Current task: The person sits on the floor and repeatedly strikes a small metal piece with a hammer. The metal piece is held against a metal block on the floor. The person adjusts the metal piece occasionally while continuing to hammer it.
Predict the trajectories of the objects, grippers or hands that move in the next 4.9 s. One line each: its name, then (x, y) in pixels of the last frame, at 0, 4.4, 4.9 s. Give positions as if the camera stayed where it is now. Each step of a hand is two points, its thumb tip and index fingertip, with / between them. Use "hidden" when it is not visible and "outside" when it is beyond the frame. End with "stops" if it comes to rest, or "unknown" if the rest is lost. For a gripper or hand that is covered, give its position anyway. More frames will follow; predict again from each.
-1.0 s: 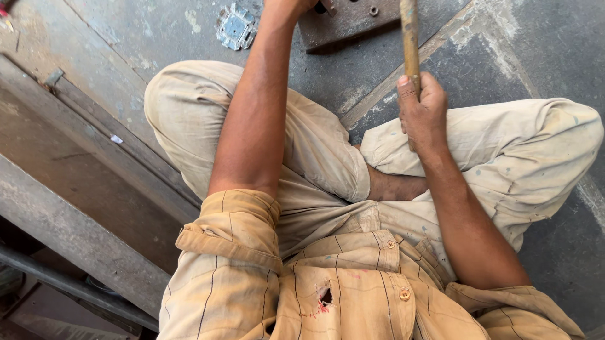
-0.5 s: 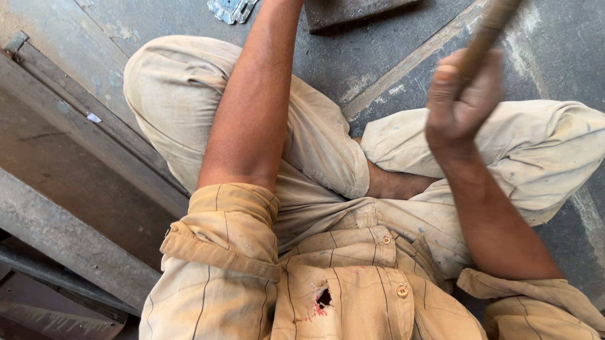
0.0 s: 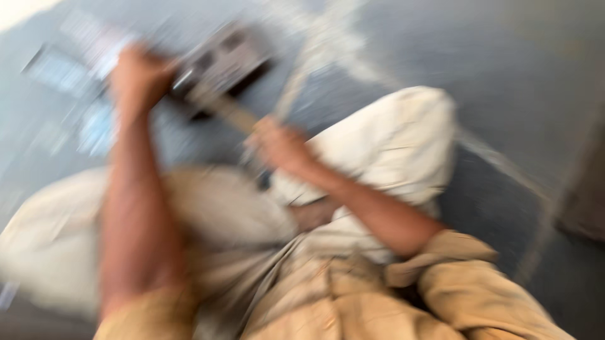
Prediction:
wooden-handled ball-peen hammer: (232, 113) (203, 136) (206, 137)

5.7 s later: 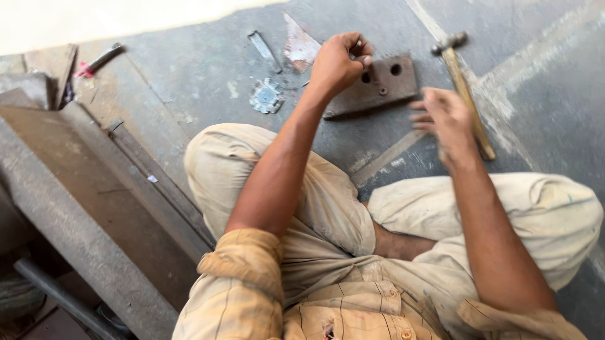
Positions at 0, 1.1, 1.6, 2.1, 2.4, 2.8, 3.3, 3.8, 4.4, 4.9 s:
wooden-handled ball-peen hammer: (463, 90) (463, 90) (463, 90) (454, 101) (474, 134) (437, 144) outside (596, 191) (528, 155) (506, 145)
small flat metal strip: (374, 76) (396, 94) (398, 90) (398, 99) stops
steel punch: (357, 56) (379, 96) (385, 89) (394, 78) (401, 71) (400, 79) (402, 69) stops
left hand: (368, 62)/(365, 59) (371, 85)/(369, 92) unknown
right hand: (432, 96)/(427, 93) (404, 100)/(405, 100) (403, 98)/(403, 100) (444, 113)/(460, 106) (462, 135)/(466, 128) (454, 155)/(465, 142) (515, 189)/(517, 174) (532, 184)/(532, 165) (497, 176)/(497, 170) (497, 154)/(500, 162)

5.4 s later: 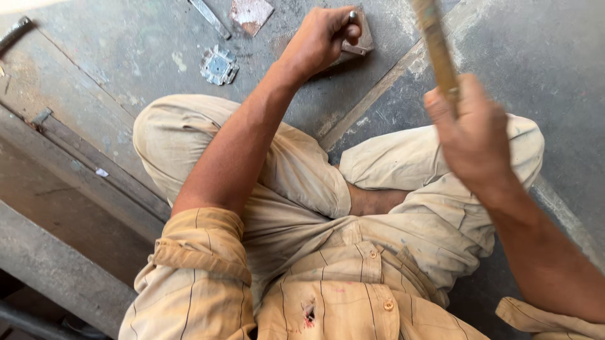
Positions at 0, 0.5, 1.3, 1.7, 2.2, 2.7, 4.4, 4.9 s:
wooden-handled ball-peen hammer: (437, 47) (422, 51) (593, 138) (589, 90) (577, 123) (595, 134) (414, 49) (415, 51)
right hand: (433, 97)/(443, 108) (426, 104)/(438, 112) (515, 113)/(499, 115) (498, 109)/(490, 110) (487, 113)/(483, 114) (477, 106)/(473, 113) (394, 70)/(397, 87) (396, 70)/(396, 88)

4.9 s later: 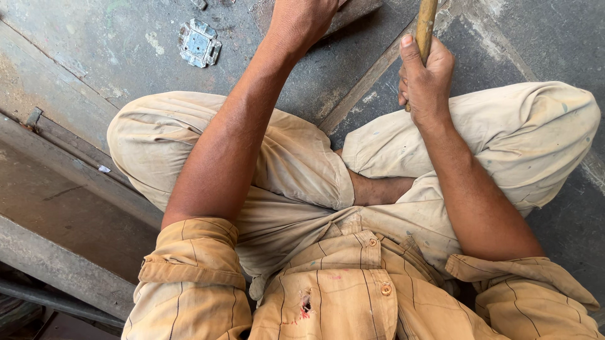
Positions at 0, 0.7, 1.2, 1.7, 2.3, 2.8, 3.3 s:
wooden-handled ball-peen hammer: (426, 23) (547, 55) outside outside (588, 123) (510, 24) (445, 54)
right hand: (407, 38)/(408, 59) (465, 114)/(462, 116) outside/(571, 173) (582, 147)/(543, 141) (483, 119)/(484, 117) (442, 115)/(453, 117) (425, 118)/(446, 121)

